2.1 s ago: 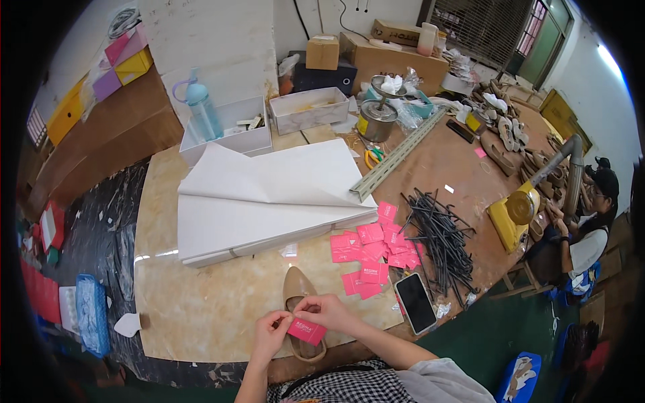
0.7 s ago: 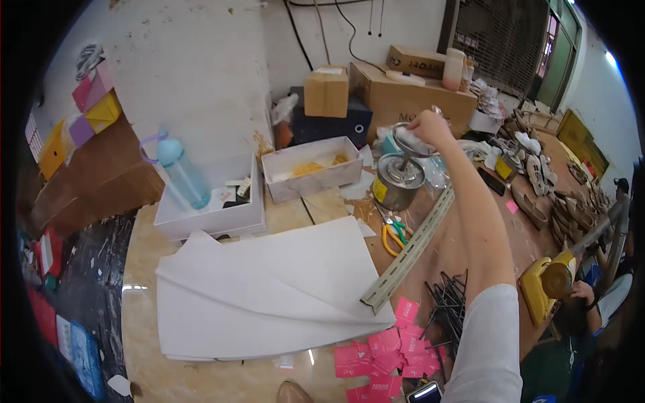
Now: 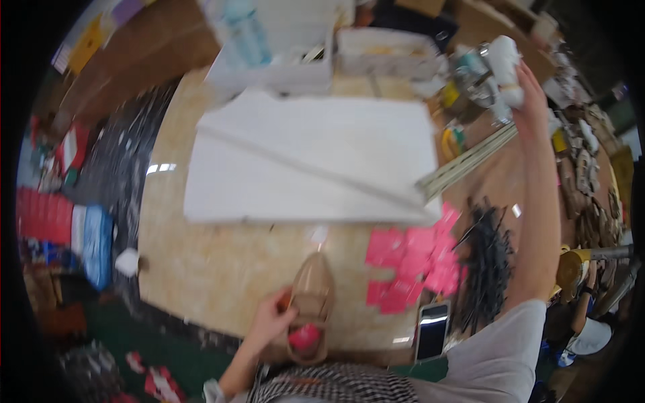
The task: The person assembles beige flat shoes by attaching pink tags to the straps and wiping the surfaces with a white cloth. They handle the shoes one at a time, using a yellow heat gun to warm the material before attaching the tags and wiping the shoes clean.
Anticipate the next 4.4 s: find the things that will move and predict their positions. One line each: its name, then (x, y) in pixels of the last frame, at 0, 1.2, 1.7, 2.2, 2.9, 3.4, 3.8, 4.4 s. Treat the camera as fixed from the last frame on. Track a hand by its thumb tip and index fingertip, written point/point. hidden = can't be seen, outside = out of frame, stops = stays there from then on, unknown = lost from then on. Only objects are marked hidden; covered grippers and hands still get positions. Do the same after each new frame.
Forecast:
beige flat shoe: (311, 300) (294, 360) (292, 356) (289, 351) (287, 356) (278, 347) (295, 349) (309, 298)
pink tag: (304, 337) (335, 360) (335, 364) (328, 363) (318, 361) (307, 367) (321, 362) (333, 297)
white cloth: (506, 69) (295, 349) (287, 369) (295, 370) (263, 386) (272, 398) (322, 355) (489, 56)
left hand: (297, 306)/(294, 289) (298, 366)/(304, 320) (294, 367)/(303, 324) (292, 365)/(292, 320) (281, 367)/(292, 327) (257, 353)/(294, 333) (281, 357)/(302, 330) (307, 308)/(300, 281)
right hand: (521, 72)/(514, 63) (330, 344)/(311, 336) (330, 346)/(315, 344) (350, 322)/(332, 315) (333, 334)/(312, 332) (343, 332)/(315, 324) (367, 302)/(349, 289) (486, 79)/(490, 59)

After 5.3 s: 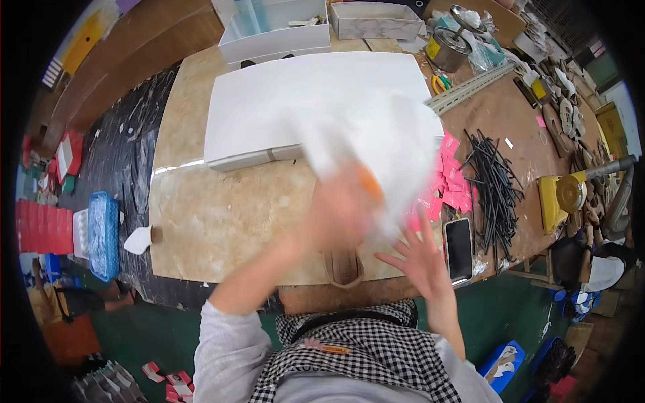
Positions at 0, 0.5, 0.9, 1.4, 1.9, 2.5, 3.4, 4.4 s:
beige flat shoe: (345, 264) (345, 264) (335, 253) (327, 212) (329, 217) (339, 239) (319, 212) (315, 218)
pink tag: (358, 230) (361, 225) (361, 225) (362, 277) (363, 267) (316, 246) (285, 229) (291, 248)
white tissue paper sheet: (378, 156) (333, 273) (449, 246) (329, 228) (322, 213) (340, 213) (316, 184) (313, 192)
black plastic stick: hidden hidden hidden hidden hidden hidden (361, 277) (322, 224)
left hand: (363, 215)/(364, 205) (333, 273)/(327, 243) (357, 218)/(352, 203) (368, 288)/(355, 256) (372, 283)/(355, 255) (296, 245)/(332, 230) (277, 236)/(325, 218) (286, 262)/(319, 227)
right hand: (430, 243)/(416, 216) (351, 298)/(355, 251) (455, 248)/(457, 229) (341, 228)/(336, 215) (324, 214)/(328, 182) (366, 221)/(373, 187) (397, 307)/(388, 285) (331, 260)/(330, 238)

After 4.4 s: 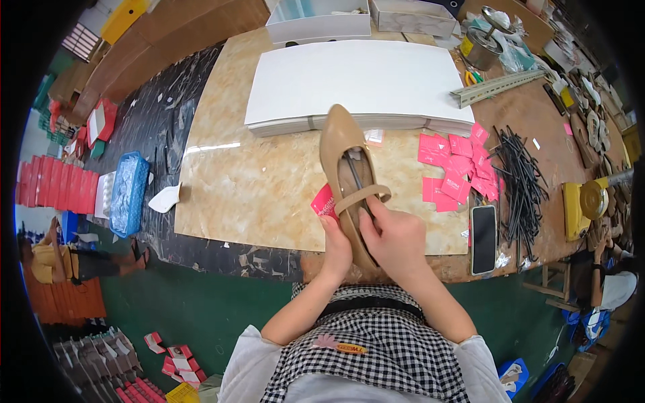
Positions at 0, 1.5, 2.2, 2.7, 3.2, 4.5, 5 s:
beige flat shoe: hidden hidden (596, 219) (593, 221) (595, 231) (614, 271) (612, 256)
beige flat shoe: hidden hidden (592, 222) (585, 224) (587, 236) (611, 258) (606, 247)
beige flat shoe: hidden hidden (587, 226) (579, 227) (577, 245) (603, 245) (593, 238)
left hand: (318, 214)/(353, 193) (435, 258)/(444, 258) (518, 267)/(538, 248) stops
right hand: (362, 218)/(364, 196) (508, 310)/(516, 298) (577, 252)/(576, 252) (595, 239)/(594, 241) (584, 255)/(581, 254) (595, 261)/(597, 256) (592, 259)/(592, 255)

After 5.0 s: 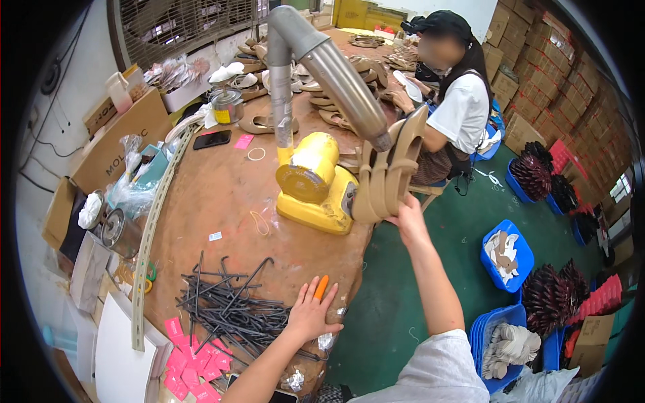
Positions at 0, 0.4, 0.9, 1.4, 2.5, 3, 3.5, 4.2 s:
beige flat shoe: (405, 156) (334, 255) (372, 290) (399, 212) (296, 275) (246, 247) stops
beige flat shoe: (384, 169) (318, 252) (347, 265) (381, 182) (258, 236) (197, 264) stops
beige flat shoe: (365, 181) (306, 249) (360, 238) (378, 162) (289, 241) (274, 260) stops
beige flat shoe: (349, 161) (349, 161) (349, 161) (349, 161) (349, 161) (362, 159) (383, 170) (390, 172)
right hand: (391, 195)/(387, 187) (371, 279)/(372, 256) (398, 260)/(399, 242) (419, 192)/(421, 176) (328, 247)/(323, 239) (383, 171)/(382, 159) (400, 179)/(404, 179) (403, 188)/(411, 183)

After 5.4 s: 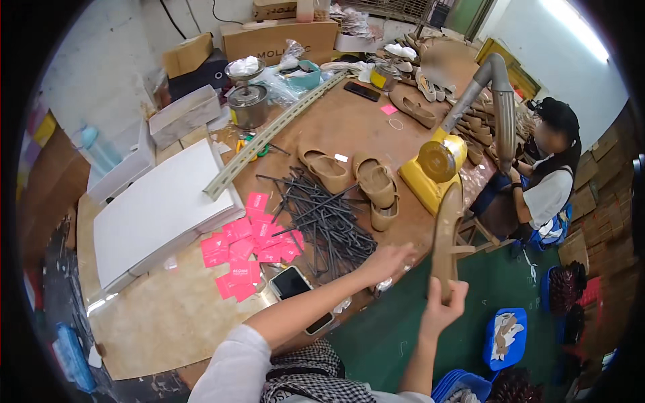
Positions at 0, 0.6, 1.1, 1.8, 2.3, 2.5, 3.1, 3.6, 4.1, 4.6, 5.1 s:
beige flat shoe: (374, 179) (387, 179) (174, 308) (174, 308) (174, 308) (174, 308) (175, 300) (167, 297) (165, 301) (153, 303) (153, 303)
beige flat shoe: (446, 240) (190, 315) (160, 339) (129, 329) stops
white tissue paper sheet: (161, 207) (161, 207) (161, 207) (162, 213) (232, 358) (194, 343) (186, 310) (179, 310) (170, 300) (157, 296) (157, 296)
left hand: (410, 254)/(411, 254) (183, 329)/(176, 315) (171, 343)/(154, 331) (149, 219)/(143, 207) (190, 349)/(186, 339) (154, 312)/(157, 302) (228, 342)/(214, 330) (225, 338)/(210, 324) (225, 340)/(209, 322) (151, 222)/(145, 207) (148, 224)/(141, 214)
right hand: (428, 281)/(438, 282) (357, 202)/(369, 202) (206, 341)/(199, 323) (233, 320)/(226, 299) (199, 334)/(191, 311) (185, 339)/(167, 304) (186, 310)/(180, 304) (184, 303)/(177, 300) (176, 293)/(167, 271) (216, 308)/(207, 294) (205, 308)/(202, 275)

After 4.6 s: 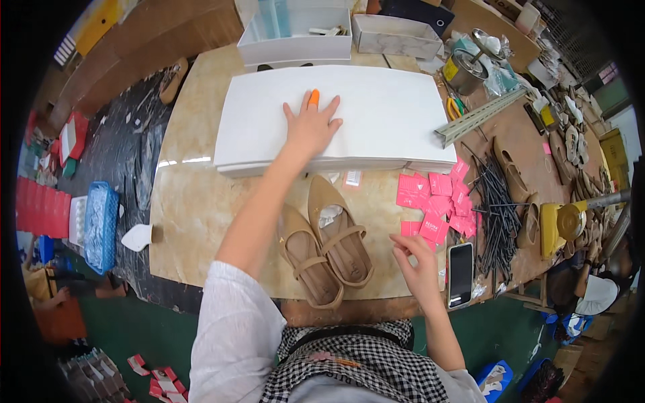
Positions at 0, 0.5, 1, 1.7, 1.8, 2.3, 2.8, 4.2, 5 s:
beige flat shoe: (307, 258) (307, 258) (307, 258) (293, 234) (288, 238) (296, 245) (397, 257) (353, 234) (256, 242)
white tissue paper sheet: (333, 113) (336, 112) (379, 297) (304, 264) (297, 257) (296, 242) (395, 246) (354, 217) (252, 223)
black plastic stick: hidden hidden hidden hidden hidden hidden hidden (367, 229) (256, 248)
left hand: (339, 119)/(336, 99) (334, 119)/(331, 103) (359, 284)/(364, 268) (350, 299)/(332, 276) (349, 299)/(331, 274) (335, 294)/(321, 265) (376, 278)/(376, 259) (317, 256)/(334, 228) (300, 238)/(284, 209)
right hand: (395, 252)/(394, 234) (400, 253)/(415, 216) (365, 268)/(350, 240) (305, 247)/(293, 232) (301, 257)/(290, 236) (296, 229)/(296, 208) (397, 234)/(414, 203) (384, 268)/(387, 251) (497, 243)/(502, 240)

